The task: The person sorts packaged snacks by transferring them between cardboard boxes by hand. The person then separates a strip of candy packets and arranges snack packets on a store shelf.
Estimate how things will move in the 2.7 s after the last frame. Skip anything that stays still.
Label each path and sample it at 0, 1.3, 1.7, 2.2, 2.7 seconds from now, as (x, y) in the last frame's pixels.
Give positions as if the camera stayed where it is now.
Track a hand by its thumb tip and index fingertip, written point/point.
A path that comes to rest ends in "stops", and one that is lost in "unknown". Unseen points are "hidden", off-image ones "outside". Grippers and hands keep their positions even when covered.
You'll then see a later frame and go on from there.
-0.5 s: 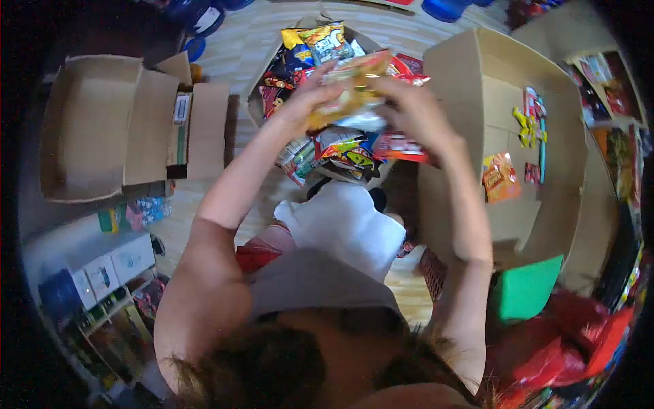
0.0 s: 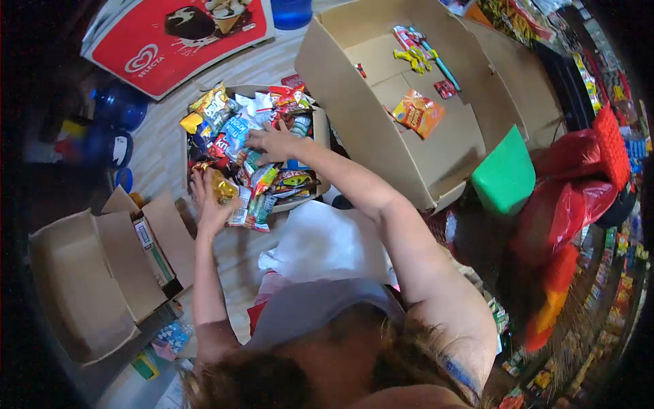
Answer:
orange snack packet: (418, 112) (445, 76) (451, 210) (459, 322) (459, 344)
left hand: (238, 204)/(208, 170) (334, 158)/(328, 129) (410, 197)/(409, 172) (427, 310)/(439, 286) (384, 315)/(392, 295)
right hand: (260, 168)/(246, 143) (452, 97)/(459, 102) (451, 243)/(456, 238) (431, 347)/(446, 338) (458, 345)/(469, 343)

